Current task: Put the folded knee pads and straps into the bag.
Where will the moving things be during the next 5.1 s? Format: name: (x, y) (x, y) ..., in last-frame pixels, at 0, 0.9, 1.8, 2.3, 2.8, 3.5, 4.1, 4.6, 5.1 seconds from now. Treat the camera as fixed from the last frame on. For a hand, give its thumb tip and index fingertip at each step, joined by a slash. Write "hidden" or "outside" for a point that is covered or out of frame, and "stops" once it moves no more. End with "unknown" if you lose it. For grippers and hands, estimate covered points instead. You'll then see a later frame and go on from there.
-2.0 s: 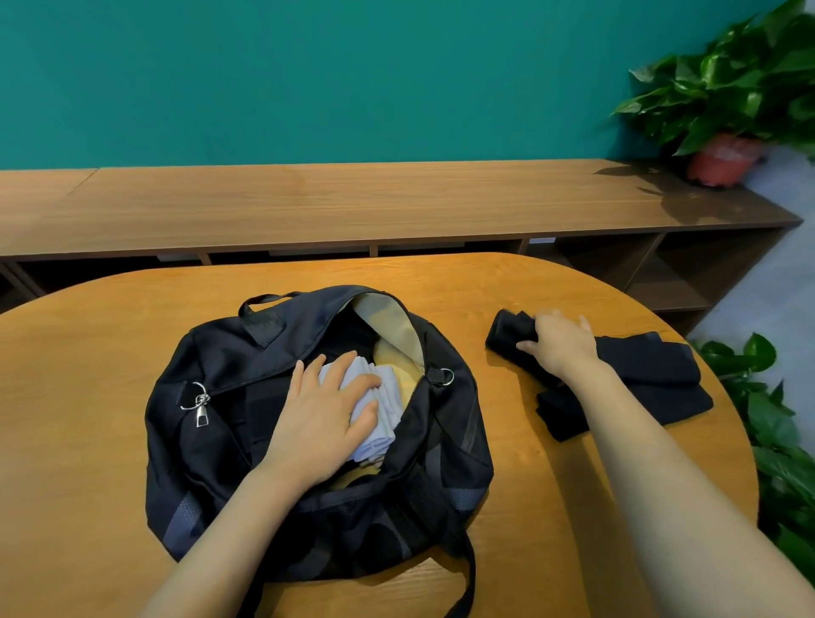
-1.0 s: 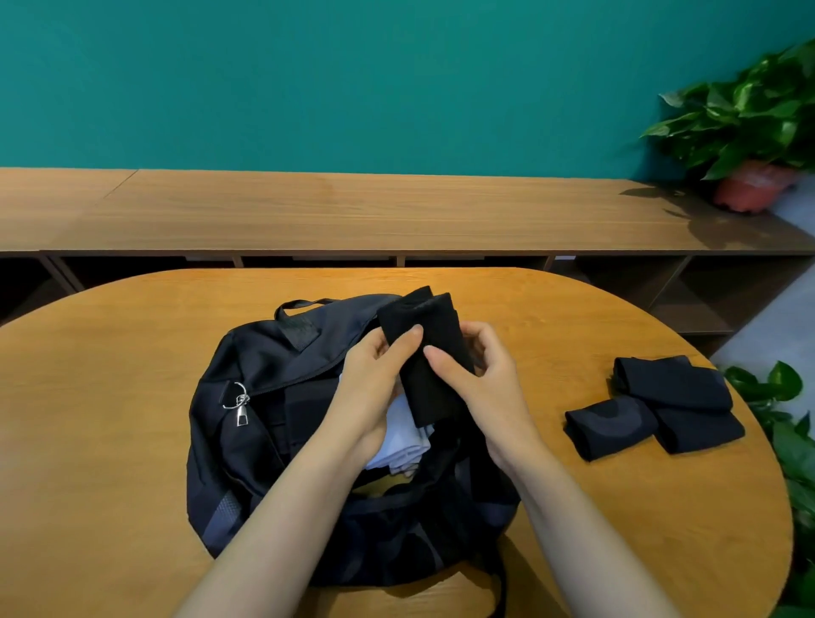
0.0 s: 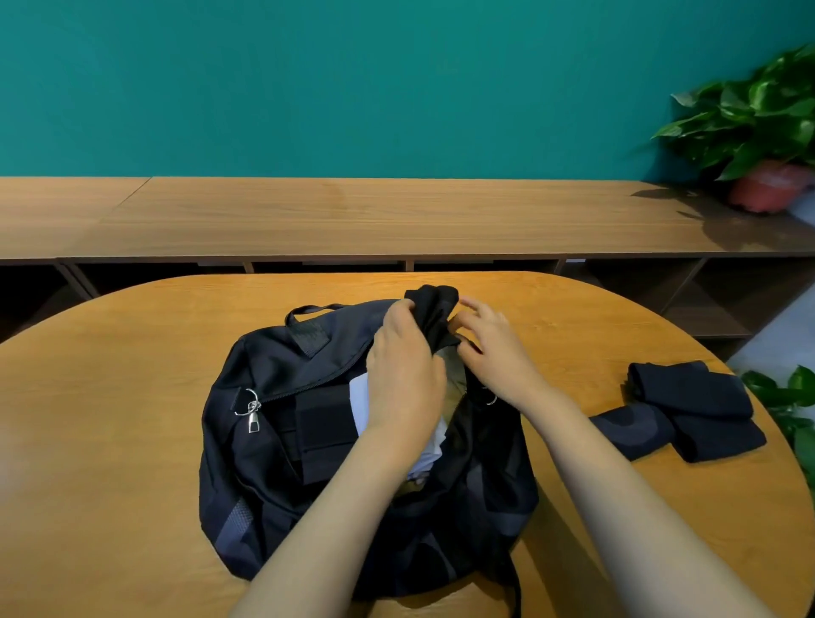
folded black strap: (432, 316) (424, 333) (403, 351) stops
black knee pad with gray ring: (634, 431) (634, 431) (634, 431) (634, 431) (634, 431) (634, 431) (570, 462) (578, 466) (578, 466)
thick folded black strap: (689, 390) (689, 390) (689, 390) (689, 390) (689, 390) (689, 390) (689, 390) (638, 382) (596, 385)
flat folded black pad: (719, 437) (719, 437) (719, 437) (719, 437) (719, 437) (719, 437) (719, 437) (701, 430) (607, 434)
left hand: (429, 355)/(407, 305) (441, 370)/(435, 320) (434, 418)/(406, 354) (429, 422)/(410, 363) (447, 402)/(432, 362) (446, 425)/(434, 428) (437, 412)/(433, 411) stops
right hand: (459, 338)/(448, 335) (457, 331)/(442, 304) (453, 395)/(436, 369) (449, 361)/(407, 330) (489, 424)/(460, 410) (497, 468)/(481, 461) (570, 439)/(570, 409) (589, 393)/(612, 366) (591, 378)/(624, 379)

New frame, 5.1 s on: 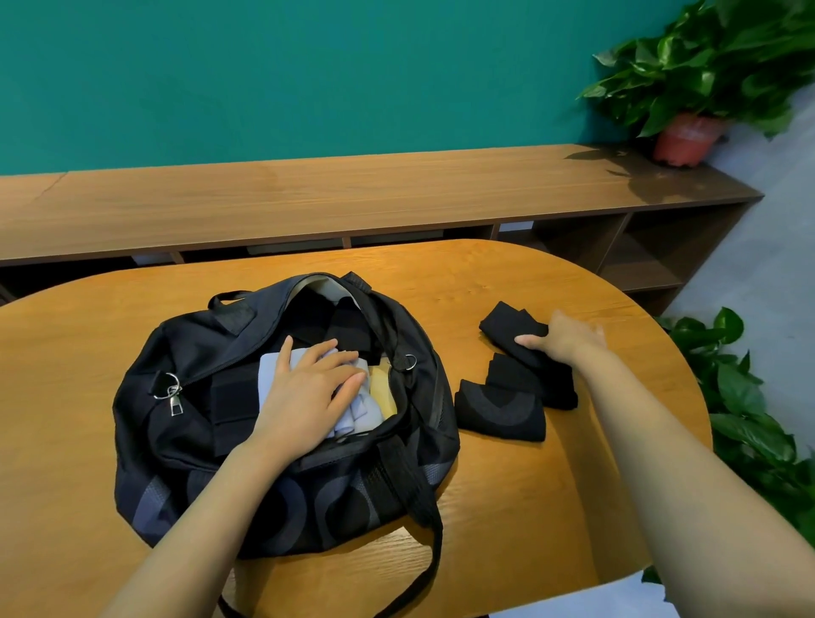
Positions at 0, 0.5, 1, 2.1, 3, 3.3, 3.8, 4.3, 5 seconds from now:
black knee pad with gray ring: (500, 412) (500, 412) (504, 419) (352, 395) hidden hidden hidden hidden hidden
thick folded black strap: (525, 339) (557, 304) (554, 379) (379, 348) (359, 362) (356, 360) (359, 365) (368, 372) (377, 357)
flat folded black pad: (528, 381) (540, 384) (568, 406) (387, 378) hidden hidden hidden hidden hidden
left hand: (359, 374)/(365, 379) (458, 377)/(461, 360) (493, 483)/(497, 468) (340, 401)/(353, 393) (410, 388)/(412, 373) (405, 387)/(409, 372) (403, 389)/(405, 378) (398, 391)/(400, 382) (406, 399)/(403, 354)
right hand: (517, 332)/(550, 330) (544, 302)/(567, 300) (529, 391)/(551, 378) (347, 347)/(386, 326) (440, 326)/(405, 311) (392, 314)/(347, 304) (435, 377)/(423, 384) (434, 421)/(437, 413) (444, 383)/(455, 386)

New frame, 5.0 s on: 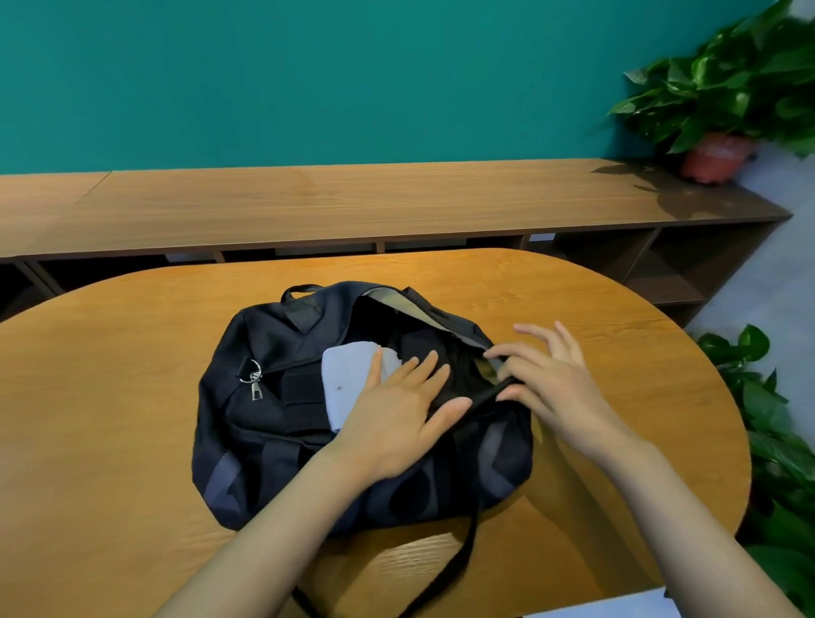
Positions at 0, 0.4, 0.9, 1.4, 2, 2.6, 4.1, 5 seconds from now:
black duffel bag: (362, 413) (381, 414) (375, 415) (378, 419) (368, 424) (354, 415) (344, 432) (363, 400)
thick folded black strap: (430, 359) (447, 351) (449, 366) (449, 366) hidden hidden hidden hidden
left hand: (467, 401)/(450, 358) (494, 399)/(472, 354) (442, 457)/(426, 430) (410, 461)/(400, 432) (352, 442)/(355, 436) (320, 329)/(303, 319) (297, 391)/(282, 389) (244, 341)/(231, 300)
right hand: (495, 387)/(502, 390) (491, 330)/(469, 329) (476, 414)/(452, 399) (453, 428)/(460, 421) (368, 397)/(341, 378) (387, 316)/(402, 286) (352, 393)/(379, 410) (330, 330)/(341, 271)

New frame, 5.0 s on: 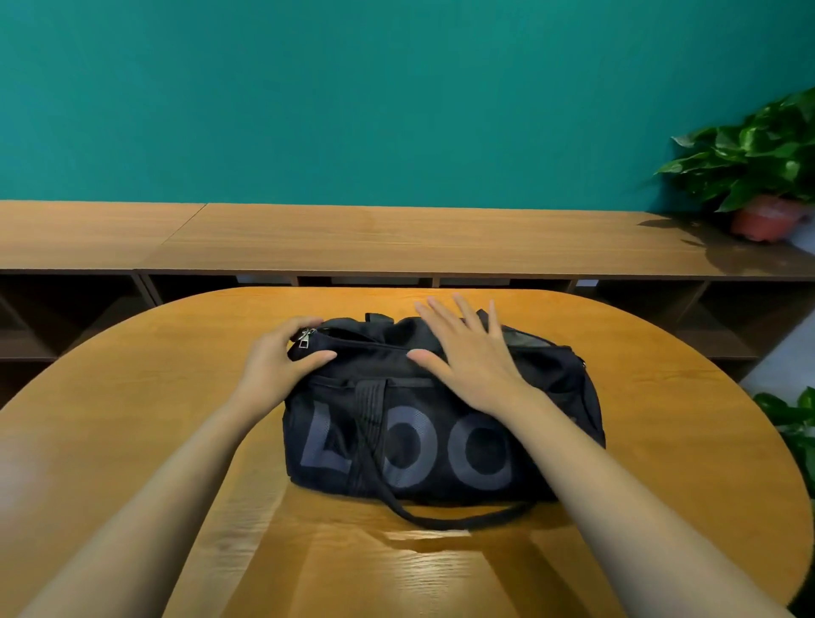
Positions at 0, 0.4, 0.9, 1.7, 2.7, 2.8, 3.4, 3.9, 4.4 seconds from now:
left hand: (333, 353)/(323, 318) (300, 335)/(300, 318) (294, 339)/(294, 320) (280, 333)/(279, 318) (386, 339)/(380, 340) (384, 336)/(378, 338) (376, 326)/(372, 328) (354, 359)/(346, 357) (354, 308)/(347, 315)
right hand: (411, 348)/(419, 300) (370, 359)/(378, 325) (299, 346)/(305, 322) (379, 330)/(389, 339) (450, 338)/(464, 347) (464, 335)/(478, 347) (578, 331)/(584, 345) (500, 378)/(509, 356) (505, 328)/(515, 332)

